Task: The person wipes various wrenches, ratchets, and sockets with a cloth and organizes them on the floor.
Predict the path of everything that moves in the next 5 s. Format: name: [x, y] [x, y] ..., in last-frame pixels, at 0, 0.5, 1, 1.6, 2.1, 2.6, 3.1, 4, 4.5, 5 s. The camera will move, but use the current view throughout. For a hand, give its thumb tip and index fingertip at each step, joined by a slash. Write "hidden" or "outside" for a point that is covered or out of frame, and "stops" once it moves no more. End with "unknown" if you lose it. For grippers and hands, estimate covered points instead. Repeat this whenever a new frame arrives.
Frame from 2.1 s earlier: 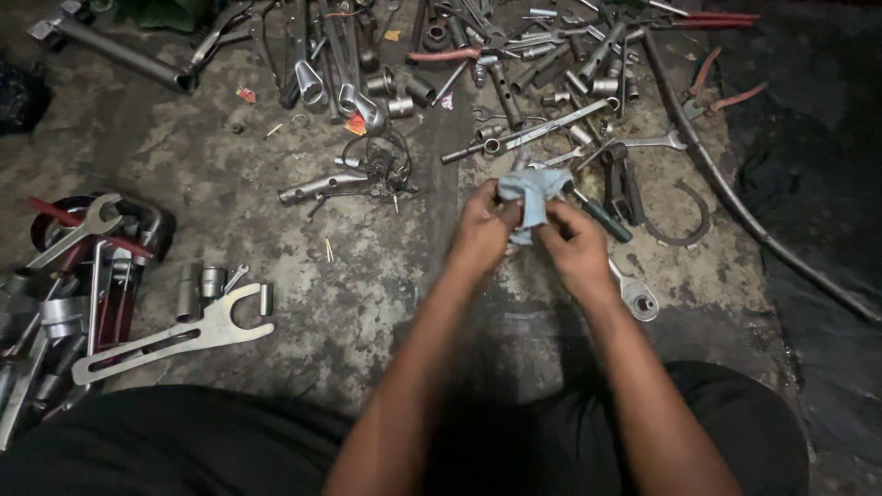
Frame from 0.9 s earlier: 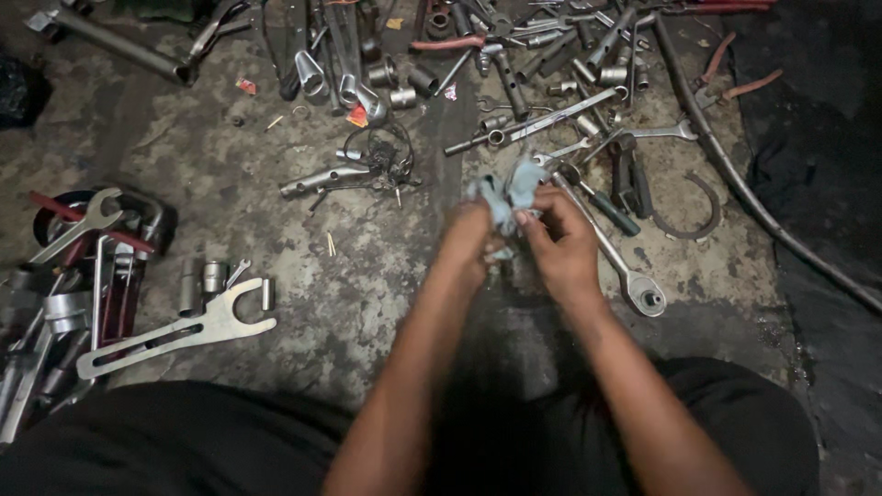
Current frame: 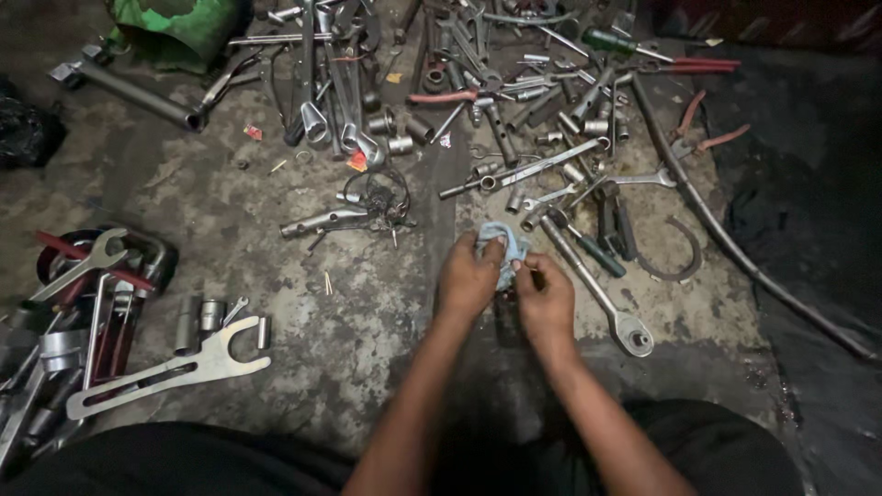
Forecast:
light blue cloth: [504, 248] [509, 243] [523, 255] [514, 267] [491, 224] [513, 234] [541, 248] [583, 238] [558, 236] [537, 234]
tubular spanner with tangled wire: [338, 218] [338, 218] [338, 218] [338, 218] [338, 218] [338, 218] [338, 218] [428, 209] [429, 240] [446, 270]
short chrome socket: [349, 197] [349, 197] [349, 197] [349, 197] [349, 197] [349, 197] [349, 197] [377, 207] [399, 215] [395, 231]
left hand: [498, 236]/[482, 236] [496, 249]/[489, 239] [518, 246]/[521, 240] [514, 252]/[520, 263] [468, 225]/[482, 214] [501, 226]/[516, 211] [478, 260]/[497, 218] [446, 236]/[423, 236] [426, 295]/[409, 279] [419, 299]/[427, 283]
right hand: [517, 262]/[517, 259] [512, 258]/[518, 243] [532, 245]/[526, 236] [532, 217]/[528, 209] [260, 197]/[243, 192] [550, 246]/[540, 219] [578, 227]/[567, 239] [601, 221]/[584, 223] [577, 217]/[566, 234] [531, 254]/[538, 260]

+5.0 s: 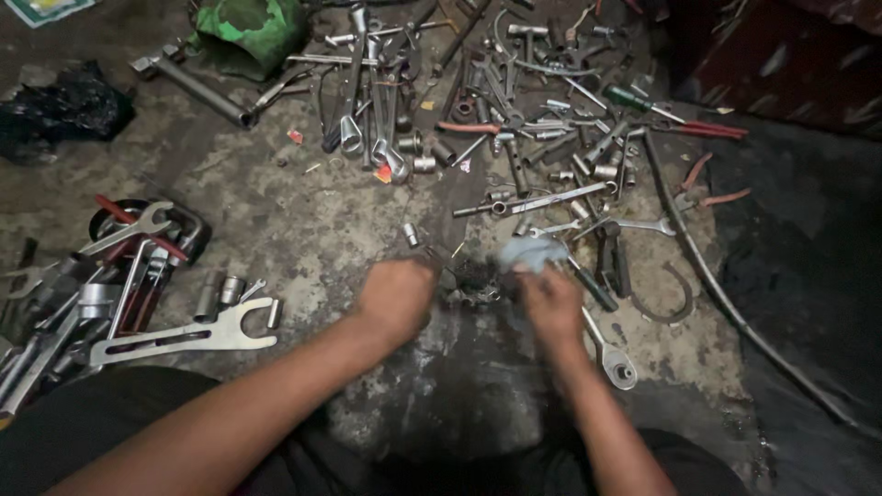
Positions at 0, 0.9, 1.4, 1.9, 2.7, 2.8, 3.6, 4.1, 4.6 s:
light blue cloth: [532, 254] [592, 277] [674, 310] [537, 249] [573, 274] [574, 285] [504, 256] [478, 280] [542, 283]
tubular spanner with tangled wire: [448, 282] [277, 163] [192, 130] [97, 94] [410, 194] [448, 228] [449, 274] [422, 254] [418, 279]
left hand: [417, 296]/[427, 283] [266, 179]/[269, 163] [85, 106]/[82, 104] [92, 103]/[104, 114] [380, 213]/[386, 197] [421, 237]/[421, 222] [428, 305]/[426, 293] [407, 273]/[407, 258] [383, 274]/[405, 265]
right hand: [524, 271]/[531, 278] [610, 258]/[606, 264] [683, 282]/[686, 278] [553, 194]/[548, 197] [617, 249]/[585, 243] [610, 262]/[581, 254] [482, 284]/[485, 264] [502, 276]/[493, 267] [600, 258]/[577, 255]

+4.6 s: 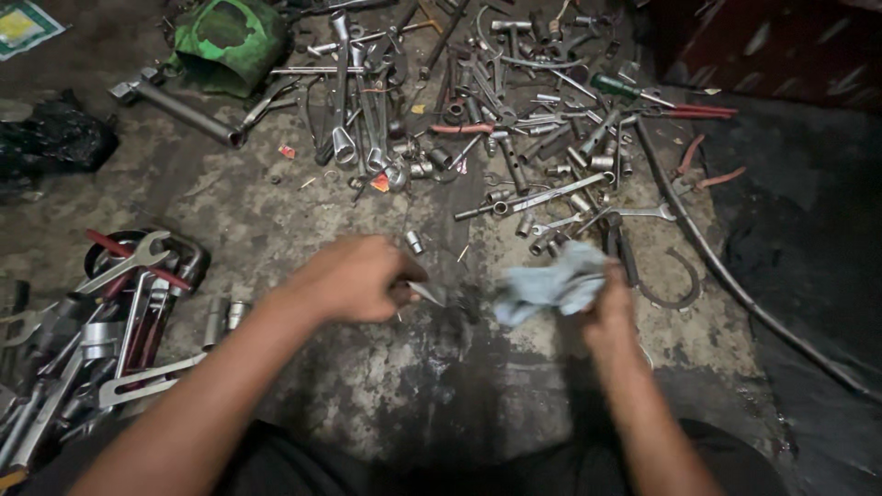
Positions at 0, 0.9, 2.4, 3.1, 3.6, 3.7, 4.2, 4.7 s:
light blue cloth: [554, 285] [504, 275] [583, 267] [572, 279] [555, 283] [552, 285] [550, 277] [558, 301]
tubular spanner with tangled wire: [427, 292] [472, 251] [558, 255] [555, 273] [526, 261] [527, 261] [533, 283] [478, 238]
left hand: [397, 294]/[419, 282] [475, 280]/[463, 270] [548, 286]/[542, 286] [533, 283]/[546, 304] [501, 277]/[527, 282] [504, 276]/[526, 282] [521, 283]/[533, 289] [494, 262]/[503, 259]
right hand: [611, 256]/[587, 255] [529, 282]/[514, 274] [607, 259]/[581, 249] [568, 271]/[560, 269] [569, 266]/[544, 259] [563, 269]/[542, 262] [551, 265]/[545, 274] [564, 268]/[549, 270]

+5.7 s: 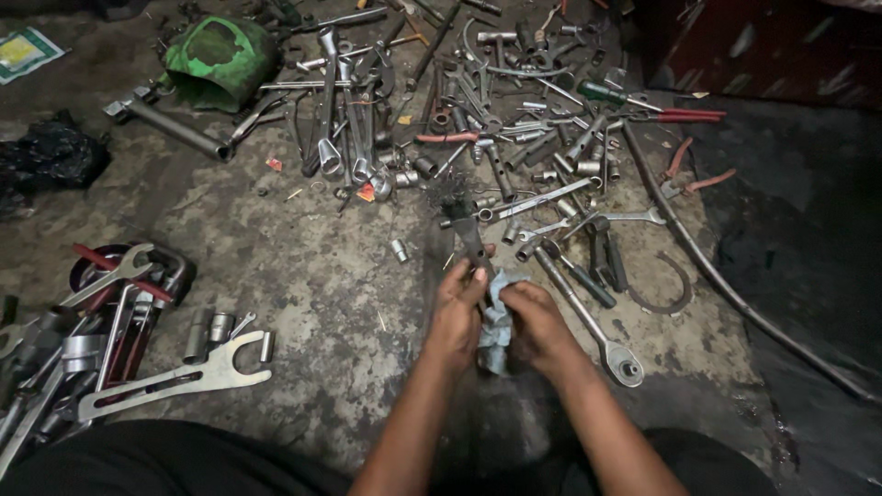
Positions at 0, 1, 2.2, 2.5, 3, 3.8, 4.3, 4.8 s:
light blue cloth: [498, 317] [494, 311] [502, 340] [499, 320] [536, 288] [500, 249] [492, 252] [503, 251]
tubular spanner with tangled wire: [470, 244] [461, 243] [508, 276] [492, 271] [456, 288] [473, 291] [464, 261] [482, 272]
left hand: [486, 273]/[492, 253] [480, 268]/[494, 253] [501, 272]/[530, 273] [480, 262]/[508, 274] [446, 269]/[467, 281] [485, 280]/[492, 273] [470, 269]/[457, 247] [488, 289]/[465, 232]
right hand: [504, 291]/[495, 293] [512, 286]/[493, 278] [523, 286]/[500, 289] [538, 286]/[514, 290] [610, 266]/[580, 259] [503, 277]/[492, 257] [509, 278]/[506, 244] [510, 280]/[496, 255]

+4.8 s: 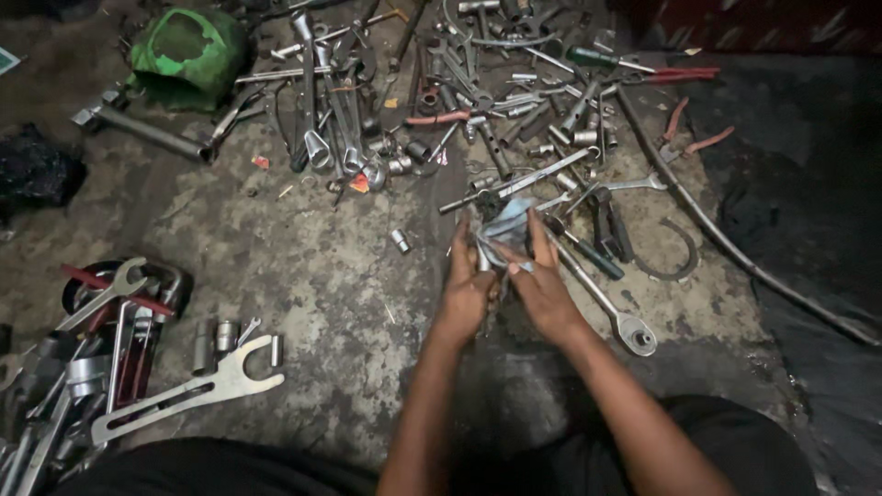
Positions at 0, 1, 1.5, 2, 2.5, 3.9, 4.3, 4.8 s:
light blue cloth: [504, 234] [646, 254] [671, 266] [689, 229] [597, 242] [508, 301] [519, 289] [505, 305]
tubular spanner with tangled wire: [484, 256] [514, 284] [515, 290] [464, 257] [491, 256] [483, 241] [500, 244] [459, 253]
left hand: [491, 274]/[463, 216] [503, 303]/[528, 250] [498, 319]/[535, 263] [466, 285]/[471, 231] [494, 276]/[495, 229] [484, 245]/[497, 233] [503, 250]/[518, 243] [452, 239]/[458, 230]
right hand: [514, 264]/[497, 238] [722, 213]/[694, 229] [781, 241]/[749, 232] [767, 225]/[734, 205] [676, 207]/[629, 183] [513, 310]/[499, 295] [519, 286]/[506, 276] [503, 293]/[488, 289]

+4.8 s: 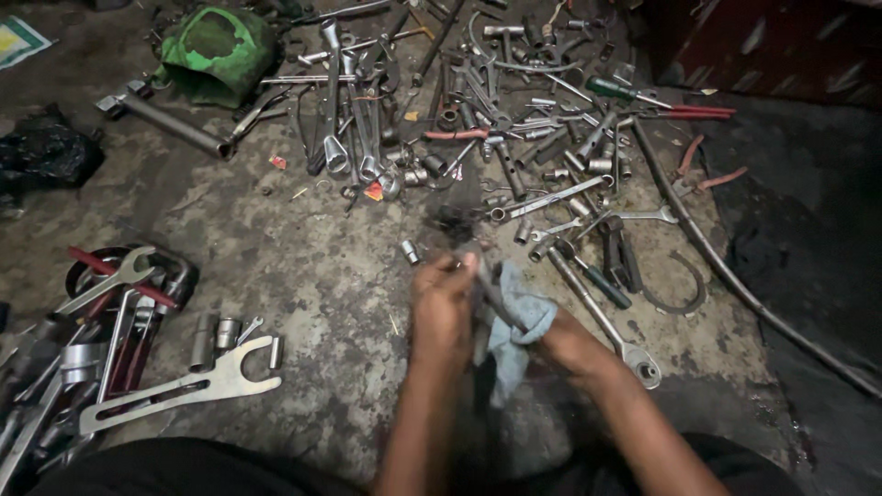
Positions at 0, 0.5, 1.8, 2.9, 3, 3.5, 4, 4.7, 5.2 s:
light blue cloth: [517, 328] [549, 293] [524, 328] [754, 296] [769, 295] [645, 309] [571, 327] [557, 296] [560, 292]
tubular spanner with tangled wire: [477, 271] [458, 254] [452, 284] [38, 224] [50, 290] [110, 369] [171, 448] stops
left hand: [472, 257]/[479, 248] [434, 247]/[442, 241] [413, 263]/[425, 254] [74, 194]/[93, 195] [85, 212]/[100, 211] [411, 342]/[412, 297] [553, 399]/[555, 389] [486, 337]/[468, 322] [410, 264]/[414, 252]
right hand: [516, 315]/[501, 310] [576, 276]/[553, 278] [515, 311]/[503, 307] [770, 289]/[748, 297] [788, 283]/[759, 292] [672, 297]/[622, 289] [565, 307]/[520, 310] [579, 274]/[539, 275] [582, 268]/[547, 270]

